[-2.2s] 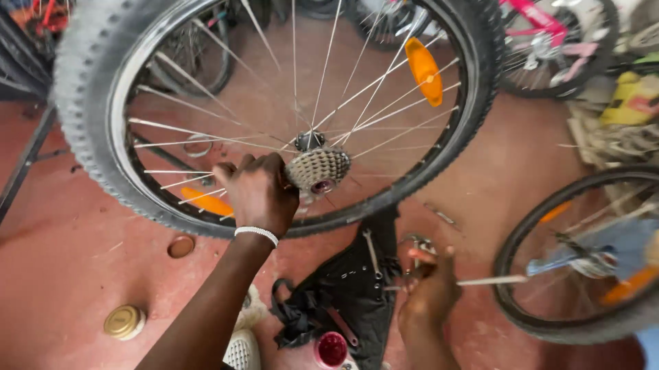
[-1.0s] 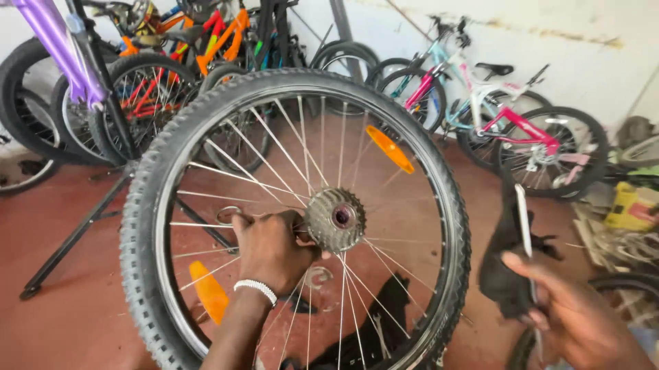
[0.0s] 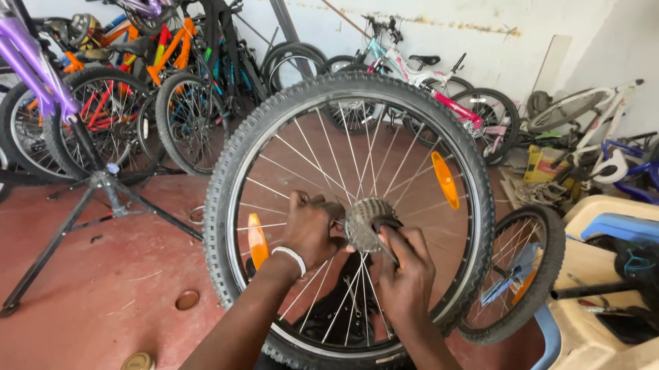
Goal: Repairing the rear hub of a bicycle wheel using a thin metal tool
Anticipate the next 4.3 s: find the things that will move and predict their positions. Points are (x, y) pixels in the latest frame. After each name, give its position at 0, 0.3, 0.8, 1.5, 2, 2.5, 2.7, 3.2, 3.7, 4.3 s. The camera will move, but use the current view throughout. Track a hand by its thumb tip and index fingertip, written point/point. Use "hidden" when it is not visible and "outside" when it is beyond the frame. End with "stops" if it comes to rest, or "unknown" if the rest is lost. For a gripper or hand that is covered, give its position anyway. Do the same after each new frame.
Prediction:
bicycle rear wheel with sprockets and orange reflectors: (353, 218) (356, 225) (358, 227) (357, 236) (354, 231) stops
thin metal rod: (379, 243) (371, 261) (416, 244) (445, 231) (406, 298) (436, 294) (381, 310) (428, 200) (356, 299) (439, 231)
small black rag: (385, 242) (385, 291) (392, 279) (399, 295) (370, 247) (372, 255) (367, 247) (385, 285) (384, 291) (382, 299)
left hand: (339, 240)/(338, 229) (337, 243)/(340, 232) (356, 252)/(341, 237) (366, 238)/(344, 243) (359, 231)/(341, 242) (371, 236)/(340, 239) (366, 234)/(339, 232) (368, 230)/(343, 233) (358, 236)/(342, 232) (359, 227)/(340, 237)
right hand: (382, 249)/(380, 229) (393, 271)/(377, 241) (383, 241)/(383, 230) (431, 232)/(424, 229) (380, 267)/(372, 274) (410, 267)/(415, 272) (370, 268)/(362, 264) (401, 202)/(395, 218) (361, 254)/(353, 254) (399, 225)/(394, 238)

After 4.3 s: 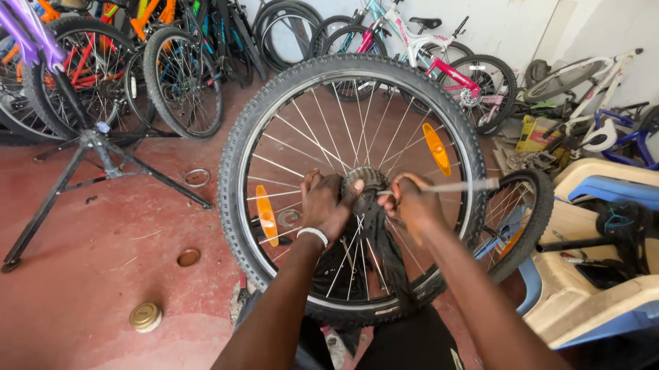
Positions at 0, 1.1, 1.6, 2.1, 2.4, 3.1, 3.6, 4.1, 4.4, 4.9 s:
thin metal rod: (437, 188) (437, 184) (421, 243) (421, 271) (402, 196) (459, 209) (449, 207) (490, 212) (431, 225) (402, 228)
small black rag: (385, 245) (383, 250) (366, 221) (367, 227) (366, 219) (400, 240) (413, 262) (444, 241) stops
left hand: (363, 185)/(345, 195) (372, 202)/(347, 192) (371, 195)/(345, 194) (371, 193)/(342, 194) (363, 182)/(344, 196) (352, 178)/(344, 197) (374, 198)/(347, 197) (375, 221)/(346, 196) stops
right hand: (400, 184)/(395, 195) (400, 181)/(391, 188) (392, 211)/(392, 208) (407, 242)/(406, 240) (375, 200)/(387, 188) (427, 195)/(433, 197) (442, 227)/(445, 217) (490, 198)/(451, 204) (409, 211)/(405, 206) (383, 207)/(382, 204)

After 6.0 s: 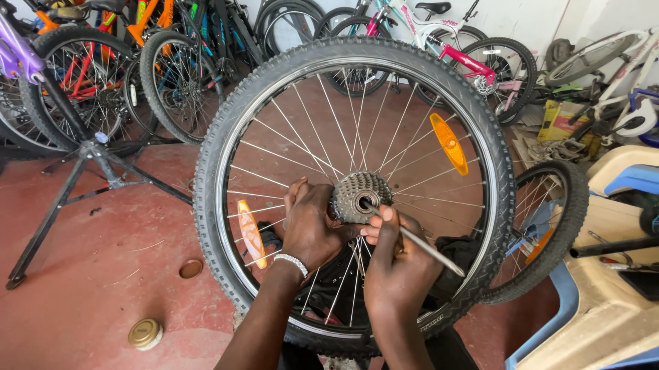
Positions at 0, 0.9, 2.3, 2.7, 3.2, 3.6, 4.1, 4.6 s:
thin metal rod: (414, 238) (474, 260) (333, 257) (315, 246) (322, 228) (320, 228) (314, 216) (326, 223)
left hand: (363, 233)/(339, 203) (353, 240)/(338, 199) (317, 183)/(333, 200) (310, 190)/(324, 197) (312, 191)/(320, 203) (315, 191)/(318, 208) (315, 190)/(321, 205) (308, 188)/(322, 198)
right hand: (386, 218)/(382, 216) (462, 242)/(432, 235) (320, 241)/(316, 211) (335, 258)/(338, 229) (346, 243)/(355, 219) (340, 239)/(356, 227) (324, 240)/(344, 214) (337, 255)/(343, 242)

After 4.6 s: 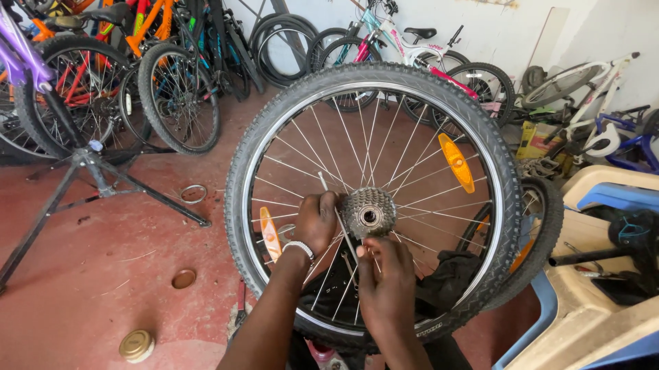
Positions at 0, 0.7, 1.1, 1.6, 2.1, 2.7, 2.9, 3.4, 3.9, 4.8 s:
thin metal rod: (343, 228) (345, 231) (344, 229) (339, 248) (379, 242) (414, 271) (402, 264) (395, 258) (411, 254) (409, 266)
small black rag: (441, 284) (426, 291) (428, 293) (463, 282) stops
left hand: (329, 197)/(338, 206) (326, 195)/(338, 205) (325, 193)/(335, 207) (327, 194)/(335, 208) (331, 191)/(339, 207) (367, 243)/(345, 199) (367, 242)/(344, 200) (370, 240)/(345, 200) (361, 243)/(346, 202) (362, 242)/(346, 201)
right hand: (358, 256)/(363, 245) (444, 284)/(463, 263) (439, 277)/(456, 282) (337, 233)/(338, 229) (358, 225)/(352, 208) (391, 250)/(393, 248) (380, 241)/(382, 240) (375, 236)/(378, 235) (388, 233)/(386, 233) (385, 245)/(385, 241)

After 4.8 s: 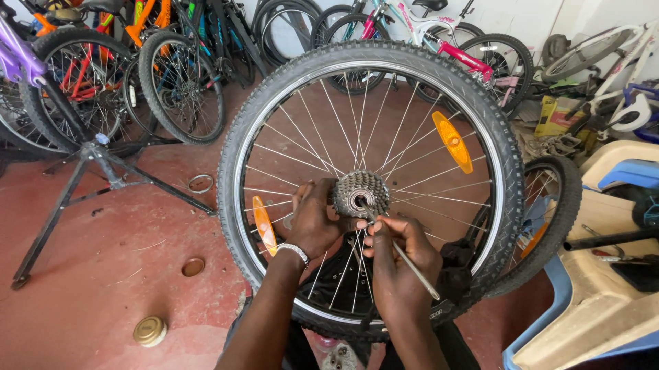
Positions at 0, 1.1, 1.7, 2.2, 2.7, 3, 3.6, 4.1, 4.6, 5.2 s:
bicycle rear wheel with sprockets and orange reflectors: (368, 193) (361, 191) (361, 186) (356, 204) (361, 206) (361, 200) (363, 190) (366, 188) (374, 191) (360, 191)
thin metal rod: (402, 253) (420, 281) (438, 284) (455, 266) (463, 241) (419, 195) (417, 196) (399, 247) (409, 247) (440, 266)
left hand: (356, 228)/(340, 187) (364, 233)/(345, 190) (378, 225)/(364, 195) (368, 222)/(364, 194) (383, 239)/(367, 190) (389, 239)/(363, 183) (383, 233)/(348, 202) (337, 218)/(358, 172) (328, 215)/(317, 204) (341, 190)/(346, 184)
right hand: (375, 231)/(376, 227) (396, 253)/(398, 244) (415, 257)/(416, 245) (425, 247)/(427, 232) (451, 206)/(444, 189) (411, 184)/(401, 189) (400, 185)/(397, 193) (393, 230)/(381, 226) (401, 226)/(387, 223) (440, 249)/(415, 242)

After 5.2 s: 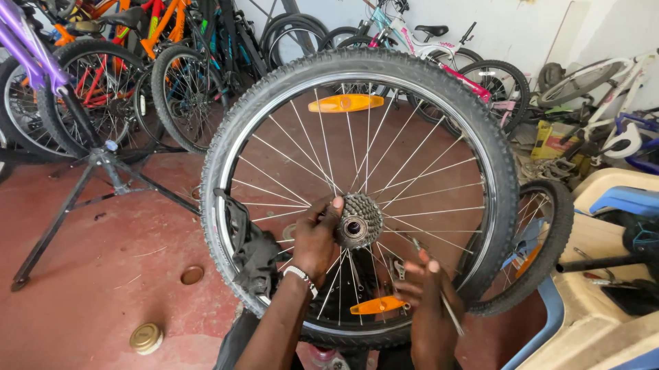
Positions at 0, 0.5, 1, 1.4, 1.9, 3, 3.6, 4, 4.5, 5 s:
bicycle rear wheel with sprockets and orange reflectors: (358, 206) (360, 206) (358, 208) (359, 209) (361, 209) (363, 209) (293, 211) (290, 206) stops
thin metal rod: (439, 288) (420, 298) (416, 275) (401, 257) (418, 265) (480, 291) (415, 317) (373, 309) (368, 293) (368, 293)
left hand: (339, 204)/(345, 198) (344, 205)/(351, 199) (339, 207)/(349, 201) (341, 208)/(349, 202) (341, 208)/(350, 201) (378, 243)/(356, 204) (326, 228)/(304, 210) (313, 216)/(292, 204) stops
right hand: (439, 270)/(414, 261) (390, 279)/(401, 259) (389, 261)/(386, 246) (380, 248)/(377, 239) (388, 253)/(385, 241) (475, 275)/(449, 273) (421, 304)/(412, 305) (381, 319)/(380, 316) (360, 363)/(356, 339) (372, 304)/(370, 296)

